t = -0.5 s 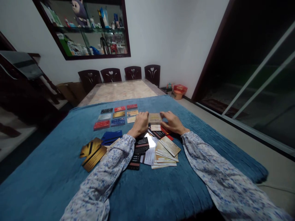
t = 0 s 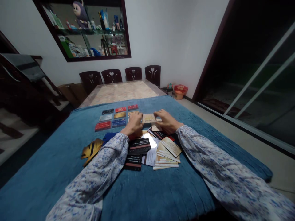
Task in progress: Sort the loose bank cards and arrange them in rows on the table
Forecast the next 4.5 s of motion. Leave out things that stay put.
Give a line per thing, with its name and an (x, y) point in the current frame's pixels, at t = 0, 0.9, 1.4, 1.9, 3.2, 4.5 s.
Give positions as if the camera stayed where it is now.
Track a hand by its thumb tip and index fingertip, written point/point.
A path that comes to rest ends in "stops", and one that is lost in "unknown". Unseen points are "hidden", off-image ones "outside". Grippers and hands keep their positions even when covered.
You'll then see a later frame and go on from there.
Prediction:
beige bank card: (149, 118) (134, 118) stops
left hand: (141, 124)/(143, 119) (128, 124)/(130, 120) (128, 125)/(129, 123) (130, 125)/(130, 124) (131, 121)/(132, 119) (152, 129)/(154, 132)
right hand: (156, 122)/(154, 118) (142, 120)/(141, 118) (142, 122)/(141, 120) (141, 122)/(140, 121) (152, 114)/(148, 115) (166, 125)/(154, 122)

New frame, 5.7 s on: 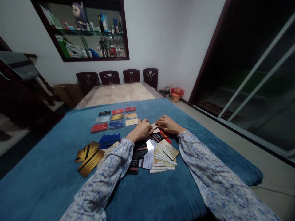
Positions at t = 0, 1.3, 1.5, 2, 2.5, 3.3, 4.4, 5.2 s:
beige bank card: (155, 126) (153, 123) (153, 123) (152, 122) (152, 121) (151, 120) (141, 121) (132, 121)
left hand: (152, 130)/(150, 135) (143, 124)/(148, 121) (143, 124)/(147, 122) (144, 127)/(147, 123) (143, 125)/(146, 121) (142, 126)/(145, 119) (133, 127)/(135, 121) (126, 126)/(128, 121)
right hand: (157, 127)/(154, 126) (158, 122)/(154, 119) (158, 122)/(155, 120) (158, 125)/(154, 120) (157, 124)/(154, 117) (157, 124)/(154, 115) (147, 124)/(145, 120) (139, 124)/(137, 120)

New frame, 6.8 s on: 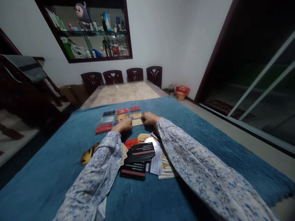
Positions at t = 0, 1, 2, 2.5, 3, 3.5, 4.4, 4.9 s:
left hand: (130, 126)/(131, 125) (130, 126)/(132, 124) (147, 131)/(148, 129) (157, 134)/(159, 135) (157, 133)/(158, 136) (155, 135)/(157, 135) (163, 134)/(158, 135) (157, 128)/(157, 131)
right hand: (144, 125)/(143, 123) (150, 120)/(147, 116) (161, 125)/(158, 124) (160, 126)/(157, 125) (161, 126)/(157, 125) (165, 126)/(157, 125) (163, 124)/(160, 125) (163, 124)/(161, 124)

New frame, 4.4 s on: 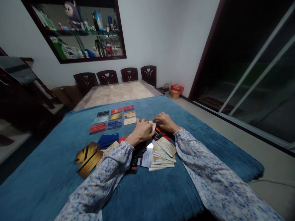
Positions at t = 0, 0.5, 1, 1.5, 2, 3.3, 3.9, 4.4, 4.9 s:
beige bank card: (153, 126) (152, 123) (150, 122) (150, 121) (149, 121) (147, 119) (146, 119) (140, 119) (133, 118)
left hand: (155, 131)/(150, 132) (149, 125)/(149, 129) (142, 123)/(146, 121) (141, 125)/(144, 121) (140, 125)/(143, 121) (139, 122)/(141, 120) (138, 124)/(141, 119) (133, 123)/(136, 118) (127, 124)/(129, 119)
right hand: (156, 122)/(152, 123) (155, 122)/(154, 122) (157, 121)/(152, 118) (156, 121)/(153, 118) (156, 120)/(152, 116) (155, 123)/(150, 116) (153, 122)/(149, 115) (147, 122)/(143, 115) (140, 122)/(136, 117)

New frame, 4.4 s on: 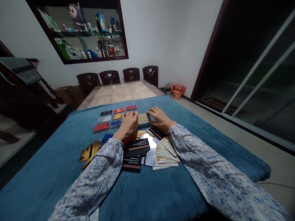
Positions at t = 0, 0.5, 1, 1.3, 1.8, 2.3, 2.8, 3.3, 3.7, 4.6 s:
beige bank card: (143, 118) (134, 117) (132, 119) stops
left hand: (136, 122)/(138, 118) (130, 124)/(132, 119) (127, 125)/(129, 120) (126, 125)/(129, 123) (126, 126)/(128, 125) (127, 126)/(129, 125) (127, 125)/(130, 124) (128, 124)/(131, 123) (129, 124)/(132, 124) (134, 123)/(138, 124)
right hand: (150, 121)/(146, 115) (143, 121)/(139, 116) (141, 121)/(138, 120) (140, 122)/(139, 121) (141, 122)/(139, 122) (141, 123)/(139, 122) (141, 123)/(139, 122) (140, 121)/(138, 120) (145, 119)/(141, 118) (158, 120)/(156, 122)

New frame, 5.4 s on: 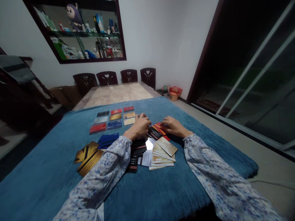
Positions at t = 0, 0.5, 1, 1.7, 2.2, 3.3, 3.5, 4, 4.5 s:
black bank card: (155, 132) (155, 133) (154, 133) (152, 132) (150, 128) (151, 124) (150, 123) stops
left hand: (147, 128)/(151, 129) (146, 135)/(156, 133) (148, 134)/(153, 131) (147, 134)/(150, 132) (142, 129)/(143, 132) (142, 125)/(145, 124) (142, 124)/(144, 123) (142, 124)/(145, 119) (142, 126)/(146, 119)
right hand: (162, 127)/(160, 128) (157, 133)/(155, 133) (157, 132)/(154, 132) (155, 135)/(152, 132) (155, 127)/(153, 129) (156, 126)/(154, 121) (155, 126)/(154, 121) (155, 125)/(154, 121) (155, 125)/(155, 118)

